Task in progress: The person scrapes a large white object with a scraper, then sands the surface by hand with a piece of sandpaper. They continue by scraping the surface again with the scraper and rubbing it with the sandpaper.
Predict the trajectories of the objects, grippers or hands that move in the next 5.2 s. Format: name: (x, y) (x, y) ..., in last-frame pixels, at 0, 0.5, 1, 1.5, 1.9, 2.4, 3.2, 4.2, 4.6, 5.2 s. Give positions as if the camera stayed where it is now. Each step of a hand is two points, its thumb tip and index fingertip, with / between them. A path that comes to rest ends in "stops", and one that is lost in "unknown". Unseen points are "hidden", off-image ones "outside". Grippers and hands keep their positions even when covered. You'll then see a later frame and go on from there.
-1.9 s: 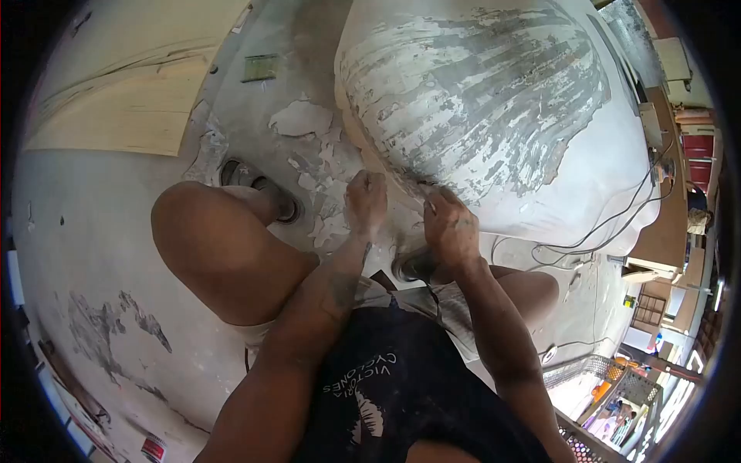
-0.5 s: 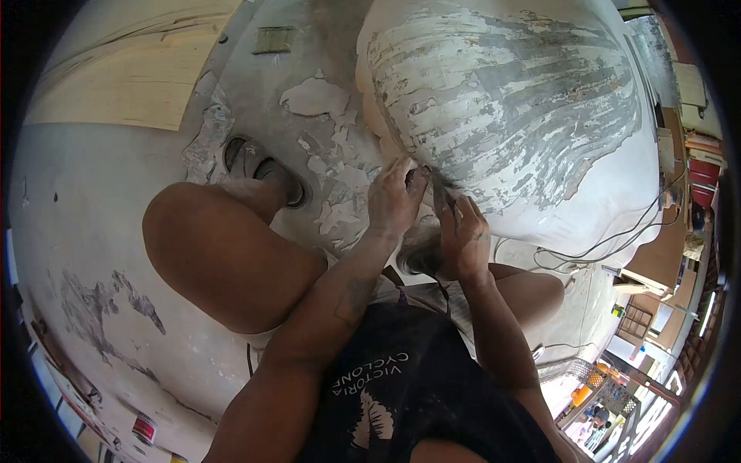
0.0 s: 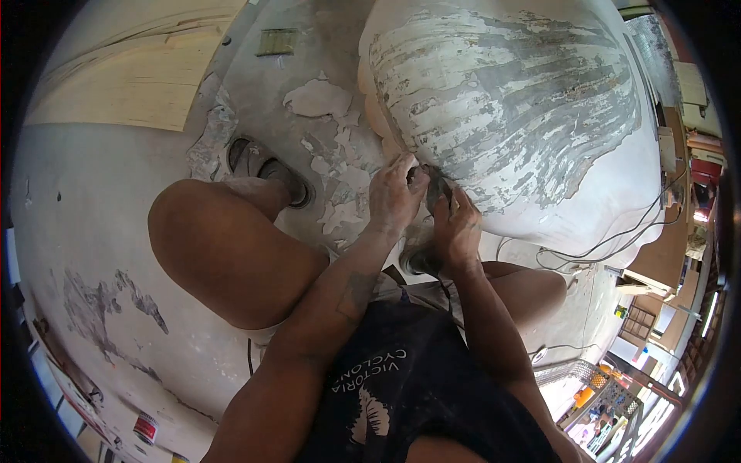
flat metal scraper: (438, 191) (434, 196) (429, 190) (430, 189) (440, 194) (441, 192) (434, 184) (434, 178) (434, 179) (395, 179)
left hand: (423, 175)/(416, 170) (419, 174)/(413, 170) (419, 175)/(413, 172) (417, 172)/(410, 167) (433, 177)/(425, 157) (425, 168)/(421, 163) (413, 160)/(407, 156) (417, 169)/(413, 164) (416, 167)/(411, 164) (394, 164)/(386, 161)
right hand: (440, 198)/(447, 185) (435, 200)/(436, 192) (431, 188)/(424, 180) (434, 193)/(434, 181) (444, 204)/(448, 196) (444, 205)/(450, 195) (434, 190)/(435, 174) (435, 189)/(434, 177) (436, 191)/(437, 185) (403, 178)/(405, 172)

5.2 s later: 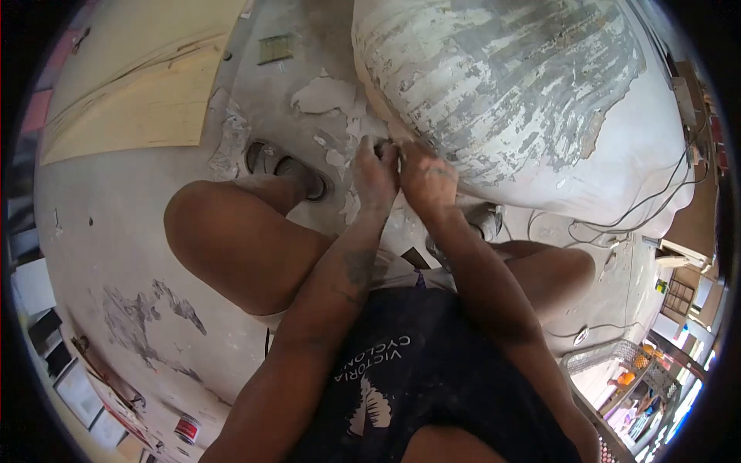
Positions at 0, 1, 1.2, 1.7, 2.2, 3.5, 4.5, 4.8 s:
flat metal scraper: (401, 160) (431, 164) (433, 159) (436, 159) (467, 163) (419, 169) (422, 150) (421, 142)
left hand: (392, 143)/(386, 142) (415, 146)/(420, 167) (417, 143)/(426, 161) (419, 143)/(430, 157) (407, 126)/(400, 135) (368, 130)/(368, 128) (422, 167)/(412, 161) (442, 174)/(438, 170)
right hand: (408, 158)/(410, 152) (432, 159)/(441, 160) (438, 160)/(446, 156) (440, 156)/(447, 158) (478, 166)/(484, 172) (423, 173)/(428, 163) (426, 163)/(429, 157) (417, 161)/(427, 150)

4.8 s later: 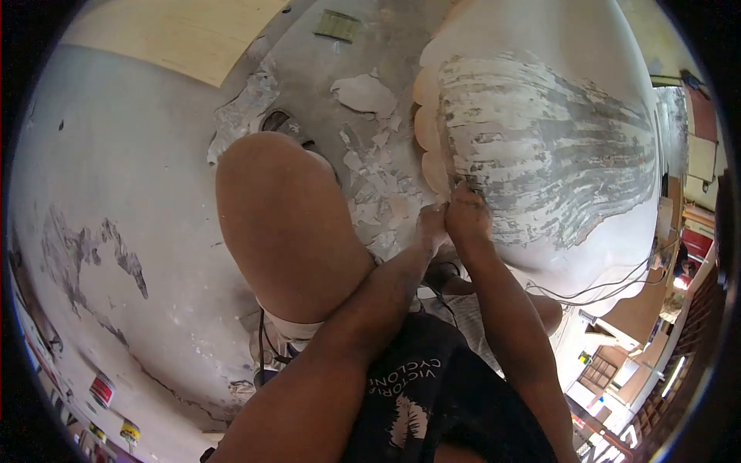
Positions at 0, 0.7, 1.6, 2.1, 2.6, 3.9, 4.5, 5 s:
flat metal scraper: (459, 185) (429, 245) (476, 220) (461, 249) (498, 246) hidden (489, 279) (486, 294)
left hand: (454, 216)/(448, 210) (437, 173)/(426, 177) (437, 211)/(434, 213) (455, 216)/(452, 219) (463, 216)/(461, 223) (446, 225)/(449, 231) (434, 205)/(424, 200) (427, 167)/(422, 160)
right hand: (449, 201)/(460, 194) (436, 250)/(435, 241) (479, 245)/(477, 237) (466, 270)/(461, 250) (503, 256)/(505, 251) (457, 257)/(464, 248) (500, 290)/(504, 294) (496, 304)/(494, 289)

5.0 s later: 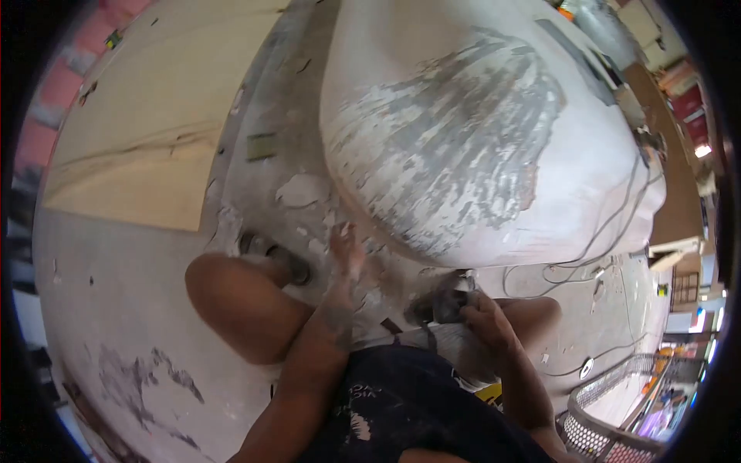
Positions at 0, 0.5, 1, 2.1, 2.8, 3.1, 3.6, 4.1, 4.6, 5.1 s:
flat metal scraper: (452, 306) (487, 285) (511, 276) (556, 108) (507, 162) (538, 112) (529, 150) (526, 125) (539, 124) (556, 112)
left hand: (352, 226)/(350, 223) (346, 218)/(328, 210) (468, 206)/(437, 139) (421, 142)/(416, 103) (419, 137)/(411, 103) (412, 139)/(411, 106) unknown
right hand: (463, 310)/(462, 297) (500, 296)/(505, 287) (521, 283)/(516, 268) (570, 105)/(578, 99) (509, 165)/(528, 156) (545, 114)/(559, 110) (537, 151)/(542, 145) (540, 131)/(541, 125) (550, 124)/(551, 126) (566, 112)/(561, 101)

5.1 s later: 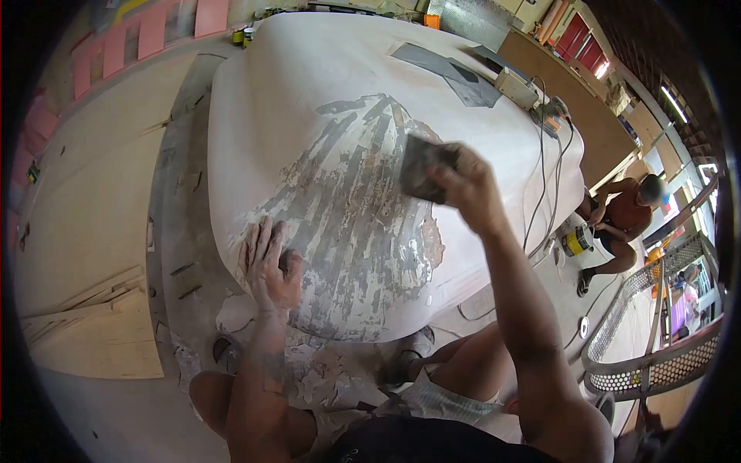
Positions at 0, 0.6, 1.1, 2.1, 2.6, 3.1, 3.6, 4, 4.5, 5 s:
flat metal scraper: (426, 170) (389, 186) (429, 134) (406, 177) (415, 169) (427, 168) (420, 176) (405, 180) (433, 149) (403, 81)
right hand: (436, 167)/(429, 154) (398, 172)/(404, 170) (425, 130)/(427, 127) (409, 169)/(408, 169) (412, 163)/(413, 162) (420, 167)/(415, 167) (423, 167)/(412, 164) (414, 165)/(408, 165) (435, 140)/(431, 138) (403, 76)/(411, 79)

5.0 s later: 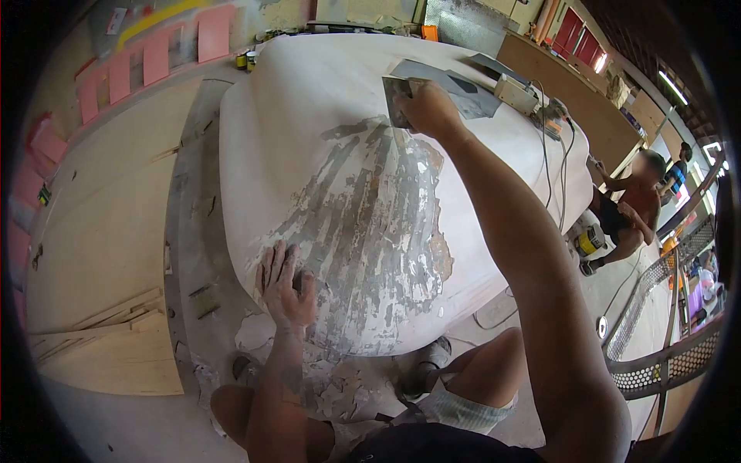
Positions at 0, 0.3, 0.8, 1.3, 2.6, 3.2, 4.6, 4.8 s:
flat metal scraper: (401, 102) (408, 103) (423, 121) (422, 136) (445, 186) (452, 249) (399, 231) (398, 228)
left hand: (305, 276)/(293, 248) (306, 275)/(293, 248) (306, 276)/(295, 249) (306, 276)/(296, 249) (305, 274)/(294, 247) (307, 277)/(296, 251) (397, 212)/(391, 219) (395, 209)/(390, 215)
right hand: (399, 98)/(408, 99) (409, 106)/(415, 121) (423, 124)/(418, 127) (418, 136)/(414, 144) (446, 176)/(441, 179) (462, 245)/(455, 240) (419, 216)/(412, 240) (419, 218)/(411, 239)

